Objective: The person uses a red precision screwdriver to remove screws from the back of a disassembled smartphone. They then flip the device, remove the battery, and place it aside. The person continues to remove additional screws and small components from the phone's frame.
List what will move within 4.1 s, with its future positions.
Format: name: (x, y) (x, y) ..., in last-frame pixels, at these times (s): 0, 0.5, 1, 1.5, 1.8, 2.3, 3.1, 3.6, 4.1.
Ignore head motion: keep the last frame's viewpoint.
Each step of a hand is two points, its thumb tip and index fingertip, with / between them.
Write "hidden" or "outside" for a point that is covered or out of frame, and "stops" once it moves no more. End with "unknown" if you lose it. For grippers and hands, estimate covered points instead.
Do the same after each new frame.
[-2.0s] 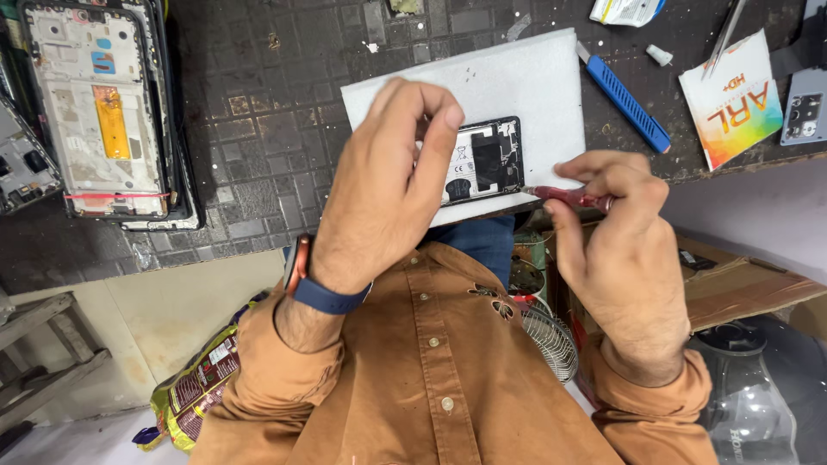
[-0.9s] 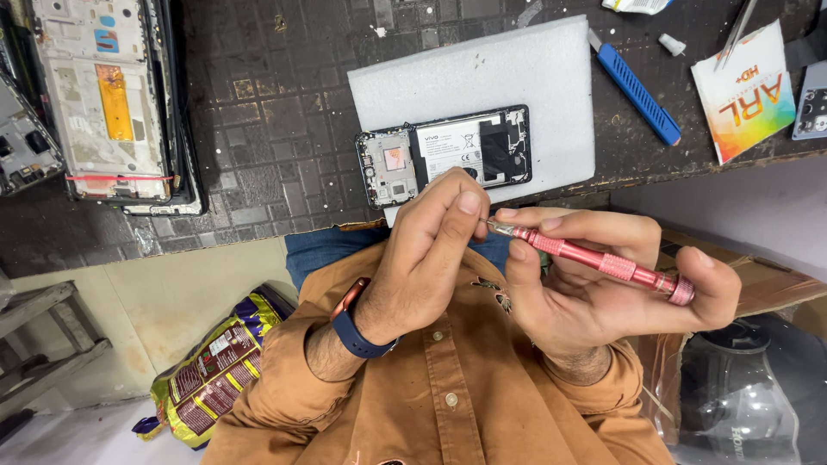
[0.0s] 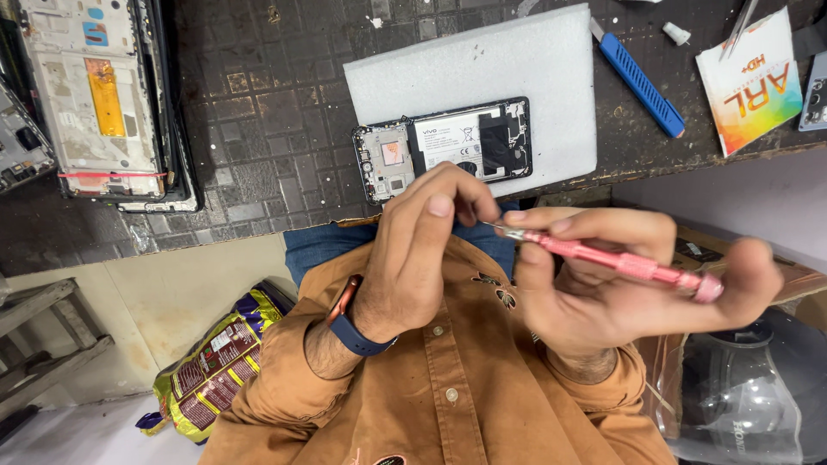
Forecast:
red precision screwdriver: (605, 260) (590, 191) (579, 189) (551, 197) (547, 193) (561, 191) (566, 190) (558, 194) (554, 197)
left hand: (445, 191)/(481, 211) (421, 181)/(443, 185) (415, 182)/(443, 189) (460, 199)/(456, 187) (473, 201)/(463, 173) stops
right hand: (534, 228)/(726, 254) (548, 178)/(657, 168) (537, 180)/(633, 158) (540, 188)/(573, 181) (530, 197)/(559, 190) (549, 199)/(599, 188) (553, 190)/(618, 198) (552, 199)/(598, 175) (551, 205)/(587, 199)

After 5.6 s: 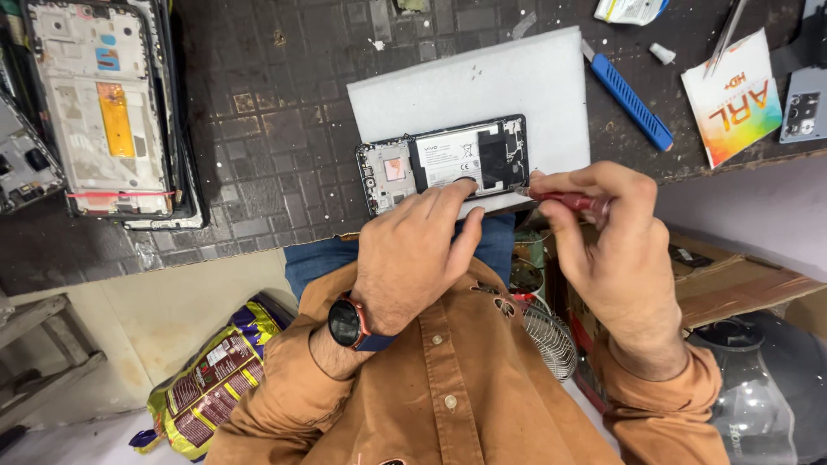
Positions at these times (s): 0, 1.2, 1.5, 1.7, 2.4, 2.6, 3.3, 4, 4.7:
red precision screwdriver: (569, 200) (590, 81) (610, 118) (604, 125) (604, 123) (603, 122) (603, 117) (596, 153) (585, 147)
right hand: (548, 199)/(587, 171) (559, 77)/(645, 58) (586, 114)/(675, 77) (580, 122)/(667, 77) (581, 116)/(655, 82) (579, 116)/(655, 75) (583, 110)/(652, 72) (560, 135)/(646, 130) (549, 134)/(569, 128)

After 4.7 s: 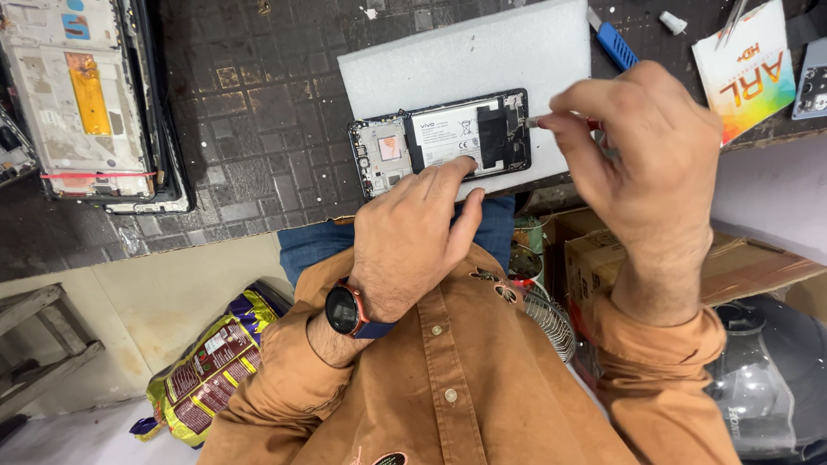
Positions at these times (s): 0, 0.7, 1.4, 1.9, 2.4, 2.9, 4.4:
red precision screwdriver: (588, 124) (571, 120) (571, 120) (577, 114) (575, 100) (583, 52) (604, 114)
left hand: (477, 192)/(466, 163) (476, 193)/(464, 161) (479, 195)/(465, 163) (480, 193)/(466, 161) (478, 194)/(467, 165) (477, 195)/(466, 166) (495, 188)/(491, 153)
right hand: (550, 111)/(571, 103) (560, 125)/(616, 114) (553, 122)/(613, 107) (571, 119)/(638, 115) (548, 102)/(600, 66) (557, 49)/(633, 31) (556, 111)/(688, 87)

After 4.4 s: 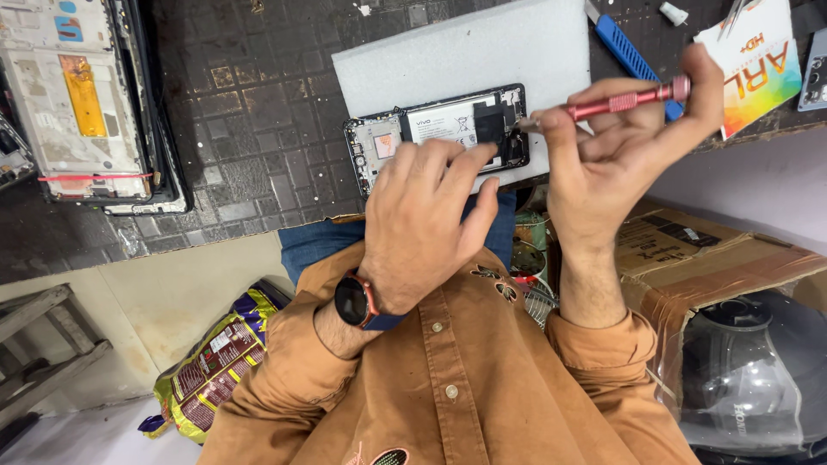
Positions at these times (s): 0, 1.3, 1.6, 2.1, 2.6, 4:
red precision screwdriver: (602, 106) (594, 76) (568, 93) (592, 95) (600, 87) (603, 86)
left hand: (492, 183)/(487, 147) (492, 162)/(482, 100) (485, 171)/(479, 126) (488, 185)/(485, 144) (512, 112)/(503, 87) (510, 112)/(501, 90)
right hand: (553, 104)/(687, 76) (535, 72)/(661, 43) (524, 85)/(606, 65) (548, 82)/(646, 64) (549, 81)/(688, 52) (556, 81)/(692, 54)

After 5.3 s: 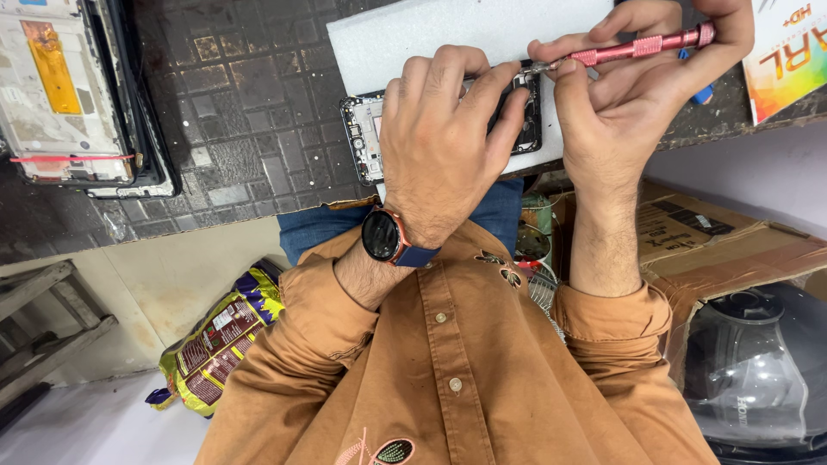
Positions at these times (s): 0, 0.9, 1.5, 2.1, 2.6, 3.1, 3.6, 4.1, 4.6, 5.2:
red precision screwdriver: (618, 52) (621, 49) (620, 65) (611, 77) (561, 62) (539, 55) (569, 64) (603, 55) (591, 56) (569, 44)
left hand: (521, 93)/(508, 62) (519, 93)/(509, 62) (520, 94)/(508, 63) (517, 94)/(506, 67) (513, 102)/(503, 60) (422, 140)/(405, 113) (390, 135)/(371, 120) (384, 123)/(361, 120) stops
right hand: (561, 48)/(690, 13) (564, 47)/(697, 10) (562, 59)/(692, 25) (556, 64)/(675, 36) (538, 72)/(584, 38) (574, 66)/(557, 40) (543, 68)/(558, 37) (572, 70)/(625, 44) (546, 66)/(610, 53) (529, 60)/outside

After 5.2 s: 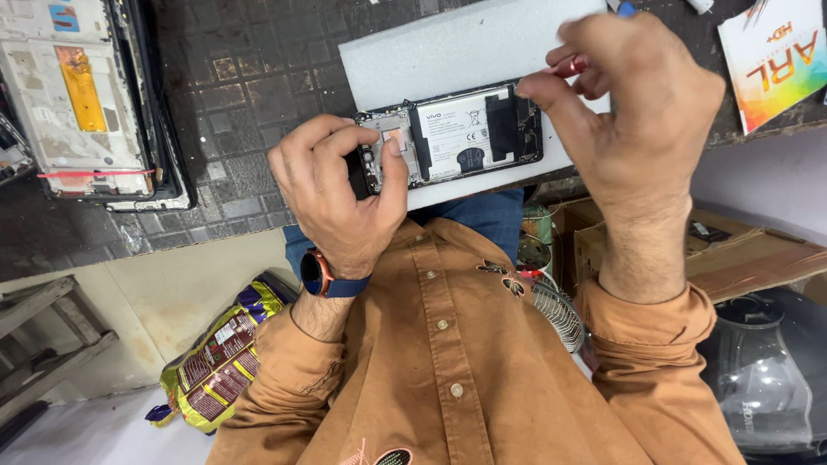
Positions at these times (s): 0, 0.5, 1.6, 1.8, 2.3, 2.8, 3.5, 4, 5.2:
red precision screwdriver: (563, 68) (565, 77) (568, 77) (570, 77) (577, 79) (574, 72) (572, 77) (575, 75) (578, 71)
left hand: (389, 139)/(368, 136) (377, 144)/(365, 129) (363, 166)/(358, 121) (365, 166)/(358, 118) (367, 168)/(359, 118) (363, 173)/(358, 118) stops
right hand: (527, 82)/(580, 30) (543, 74)/(584, 37) (522, 77)/(593, 37) (522, 81)/(597, 37) (529, 79)/(630, 31) (544, 70)/(618, 31) (533, 74)/(615, 41) (535, 71)/(628, 44) (533, 75)/(631, 47)

